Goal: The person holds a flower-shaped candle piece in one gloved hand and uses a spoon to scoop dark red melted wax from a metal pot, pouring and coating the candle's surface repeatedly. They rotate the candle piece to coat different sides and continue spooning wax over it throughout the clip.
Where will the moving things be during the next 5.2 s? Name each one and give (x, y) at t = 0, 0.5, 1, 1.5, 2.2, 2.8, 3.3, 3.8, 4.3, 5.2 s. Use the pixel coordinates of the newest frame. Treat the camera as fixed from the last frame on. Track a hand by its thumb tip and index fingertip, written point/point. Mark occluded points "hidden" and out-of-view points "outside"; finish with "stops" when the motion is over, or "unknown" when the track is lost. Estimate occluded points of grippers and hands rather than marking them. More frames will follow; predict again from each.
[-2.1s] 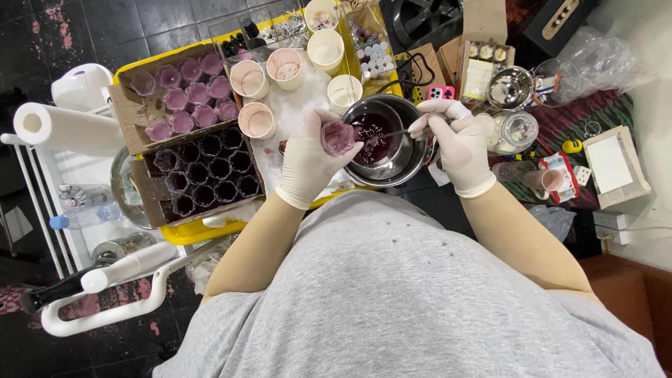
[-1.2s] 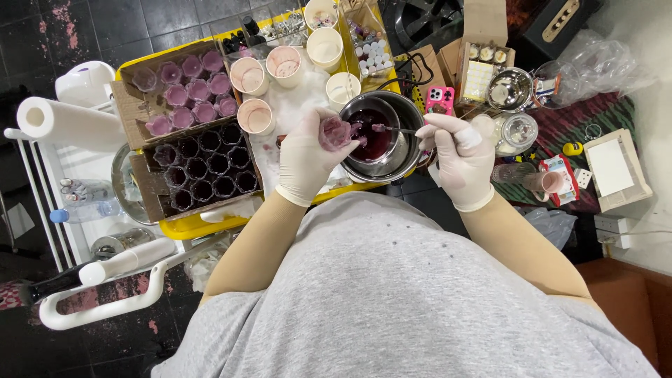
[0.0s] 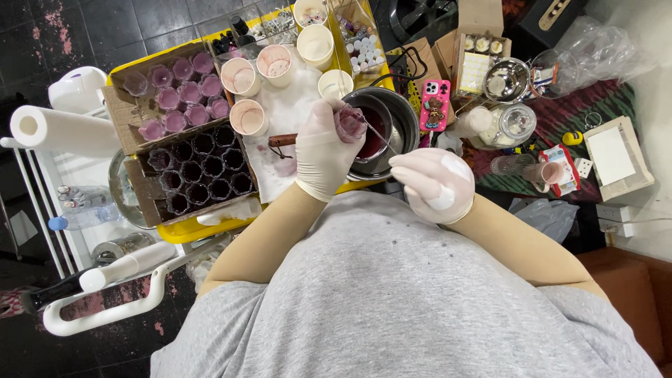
purple flower-shaped candle cup: (351, 124) (351, 126) (349, 129) (349, 137) stops
thin metal spoon: (382, 139) (376, 138) (380, 144) (380, 138) (383, 157) (383, 158) (380, 153) (383, 131) (386, 140) (388, 152)
left hand: (363, 128)/(346, 108) (368, 130)/(348, 111) (366, 137)/(347, 115) (371, 148)/(350, 121) (372, 148)/(350, 123) (368, 141)/(351, 123) (367, 136)/(352, 120) (363, 147)/(355, 127) stops
right hand: (404, 179)/(397, 171) (409, 159)/(401, 154) (411, 207)/(405, 179) (416, 157)/(413, 156) (415, 210)/(417, 189) (410, 188)/(411, 184) (412, 182)/(413, 179) (439, 157)/(432, 149) (446, 151)/(434, 152) (436, 176)/(428, 173)

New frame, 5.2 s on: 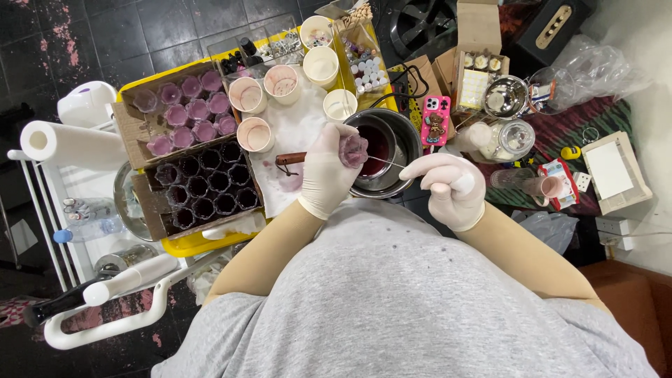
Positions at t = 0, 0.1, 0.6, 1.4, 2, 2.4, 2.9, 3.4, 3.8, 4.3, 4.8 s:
purple flower-shaped candle cup: (353, 150) (355, 151) (359, 148) (358, 144) (355, 140) (352, 135) (353, 135) (343, 130) (351, 131) (356, 133) (350, 128)
thin metal spoon: (386, 162) (391, 151) (391, 159) (388, 159) (382, 151) (380, 144) (384, 135) (402, 141) (391, 142) (384, 143) (386, 145)
left hand: (362, 153)/(354, 134) (363, 150)/(355, 135) (367, 147)/(359, 131) (362, 145)/(355, 125) (364, 141)/(352, 122) (354, 140)/(342, 117) (359, 137)/(346, 118) (339, 143)/(336, 110) (344, 131)/(351, 111) (349, 137)/(361, 115) (350, 127)/(356, 110)
right hand: (433, 185)/(425, 182) (446, 178)/(435, 176) (443, 180)/(434, 178) (449, 161)/(434, 170) (450, 132)/(432, 147) (459, 114)/(437, 132) (471, 115)/(447, 129) (494, 136)/(467, 150) (443, 179)/(431, 166) (425, 173)/(416, 160) (414, 155)/(408, 157)

